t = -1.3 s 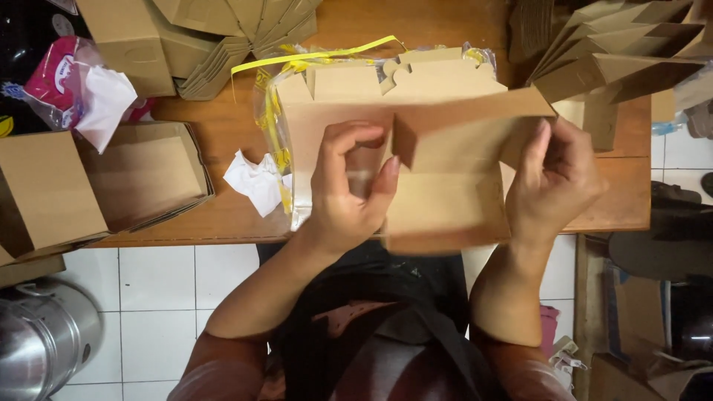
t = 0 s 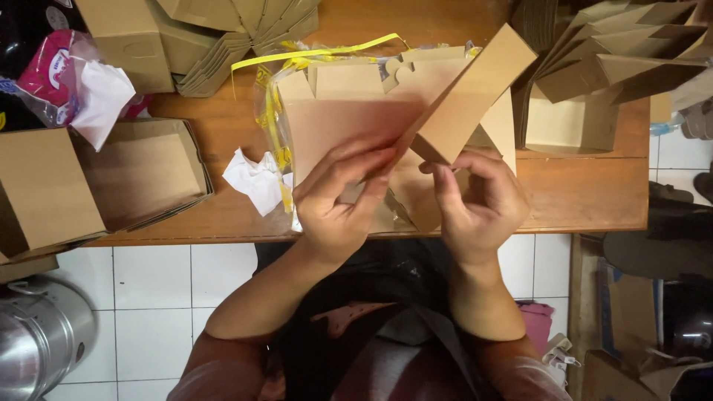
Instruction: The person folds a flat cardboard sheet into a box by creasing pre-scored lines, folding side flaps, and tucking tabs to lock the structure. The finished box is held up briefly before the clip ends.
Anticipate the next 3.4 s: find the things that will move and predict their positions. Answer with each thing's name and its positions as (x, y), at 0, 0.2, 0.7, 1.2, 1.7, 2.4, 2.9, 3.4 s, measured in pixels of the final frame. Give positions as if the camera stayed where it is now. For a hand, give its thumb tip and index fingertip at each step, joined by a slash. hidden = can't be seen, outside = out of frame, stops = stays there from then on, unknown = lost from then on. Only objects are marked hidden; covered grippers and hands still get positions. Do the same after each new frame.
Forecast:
partly folded brown cardboard box: (448, 139) (451, 140) (448, 138) (455, 142) (458, 147) (469, 147) (468, 156) (469, 167)
left hand: (391, 163)/(388, 150) (400, 170)/(395, 161) (416, 181)/(417, 168) (408, 176)/(414, 167) (413, 175)/(417, 168) (422, 183)/(422, 175) (441, 207)/(423, 161) (433, 218)/(411, 177)
right hand: (433, 165)/(447, 162) (430, 173)/(440, 169) (436, 172)/(443, 167) (435, 177)/(447, 170) (434, 182)/(442, 175) (458, 184)/(470, 179) (440, 182)/(440, 187) (436, 189)/(441, 196)

